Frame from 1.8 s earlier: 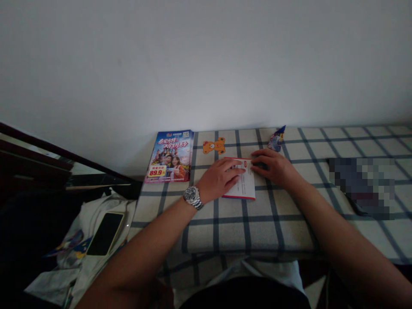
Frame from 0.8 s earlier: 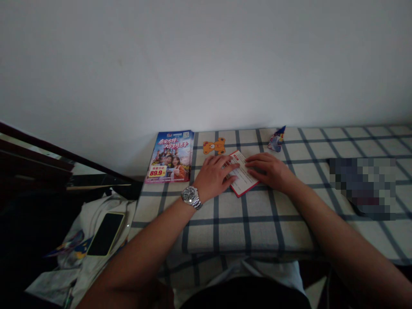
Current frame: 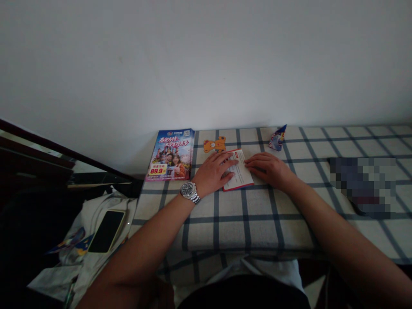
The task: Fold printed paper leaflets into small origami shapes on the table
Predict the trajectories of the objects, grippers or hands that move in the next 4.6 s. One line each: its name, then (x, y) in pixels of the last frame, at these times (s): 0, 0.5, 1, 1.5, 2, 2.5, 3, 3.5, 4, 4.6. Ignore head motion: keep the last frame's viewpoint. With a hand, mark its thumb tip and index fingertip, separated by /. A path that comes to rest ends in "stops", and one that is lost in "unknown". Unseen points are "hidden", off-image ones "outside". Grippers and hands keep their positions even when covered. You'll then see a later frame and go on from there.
left hand: (233, 174)/(239, 164) (231, 173)/(241, 165) (231, 173)/(244, 165) (231, 173)/(244, 165) (231, 173)/(244, 165) (231, 174)/(244, 165) (227, 170)/(237, 162) (228, 170)/(236, 162) (238, 180)/(238, 164) (240, 184)/(242, 166)
right hand: (250, 170)/(244, 170) (248, 166)/(244, 166) (247, 165)/(245, 165) (247, 169)/(244, 166) (249, 177)/(243, 167) (250, 186)/(244, 167) (249, 186)/(244, 168) (250, 174)/(243, 165) (250, 168)/(244, 167) (250, 161)/(247, 162)

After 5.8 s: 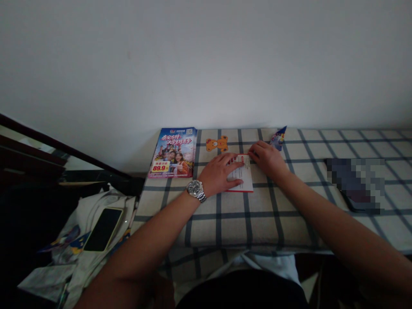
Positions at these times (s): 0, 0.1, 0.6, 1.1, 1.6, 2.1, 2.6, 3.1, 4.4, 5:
red and white printed leaflet: (237, 173) (237, 172) (237, 173) (237, 173) (237, 173) (237, 172) (236, 170) (235, 169) (234, 166) (234, 164)
left hand: (241, 182)/(244, 165) (241, 182)/(244, 164) (242, 182)/(244, 165) (241, 182)/(244, 165) (242, 182)/(244, 164) (242, 182)/(244, 165) (241, 176)/(241, 161) (239, 175)/(240, 160) (236, 180)/(236, 177) (238, 187)/(238, 176)
right hand: (250, 153)/(249, 155) (250, 152)/(249, 154) (250, 158)/(250, 159) (251, 166)/(248, 161) (253, 181)/(247, 165) (253, 189)/(247, 164) (249, 173)/(243, 161) (247, 175)/(241, 165) (249, 180)/(244, 169) (251, 176)/(248, 176)

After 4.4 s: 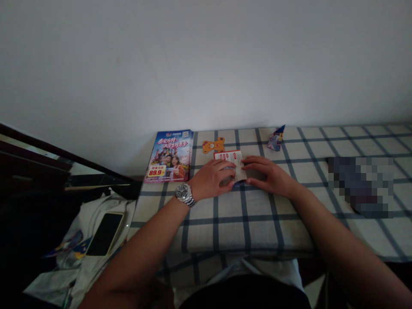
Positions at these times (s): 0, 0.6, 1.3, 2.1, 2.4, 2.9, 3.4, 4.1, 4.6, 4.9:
left hand: (234, 182)/(234, 179) (237, 189)/(236, 178) (233, 174)/(233, 170) (231, 169)/(231, 158) (231, 170)/(232, 159) (233, 170)/(232, 160) (232, 170)/(232, 163) stops
right hand: (248, 182)/(242, 171) (249, 178)/(247, 178) (250, 172)/(250, 171) (247, 167)/(244, 158) (247, 165)/(243, 160) (245, 168)/(243, 156) (245, 169)/(245, 161) (247, 167)/(247, 165) stops

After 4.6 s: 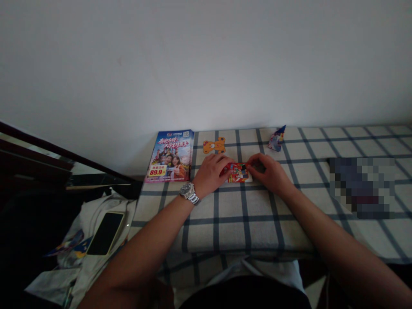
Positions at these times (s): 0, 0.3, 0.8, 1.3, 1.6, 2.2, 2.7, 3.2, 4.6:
left hand: (232, 170)/(235, 164) (233, 170)/(234, 164) (231, 171)/(230, 163) (231, 170)/(230, 165) stops

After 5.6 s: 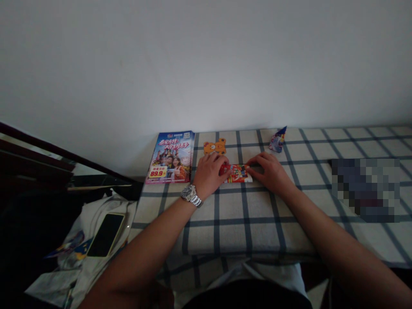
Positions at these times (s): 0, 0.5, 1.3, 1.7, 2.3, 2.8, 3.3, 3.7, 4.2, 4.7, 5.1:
left hand: (231, 171)/(228, 166) (230, 171)/(228, 166) (231, 171)/(228, 166) (231, 171)/(228, 165) (231, 171)/(229, 165) (232, 171)/(236, 166) (232, 173)/(240, 169) (233, 175)/(240, 171) (240, 179)/(243, 174) stops
right hand: (248, 168)/(247, 166) (248, 168)/(248, 166) (248, 168)/(248, 166) (247, 168)/(248, 167) (247, 169)/(246, 167) (248, 170)/(246, 168) (247, 170)/(247, 168) (248, 169)/(246, 168) (248, 170)/(246, 168) (248, 170)/(246, 168) (248, 177)/(245, 167)

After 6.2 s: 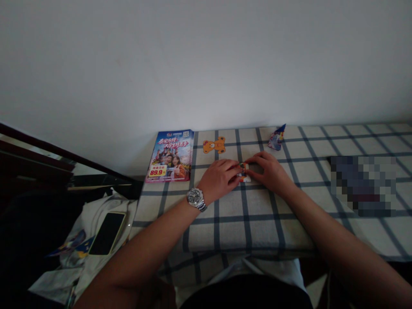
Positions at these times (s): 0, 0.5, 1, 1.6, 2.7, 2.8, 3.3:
red and white printed leaflet: (239, 173) (240, 173) (237, 184) (242, 181) (244, 186) stops
right hand: (246, 170)/(245, 163) (248, 168)/(247, 166) (248, 171)/(247, 165) (246, 167)/(247, 165) (246, 172)/(246, 172) stops

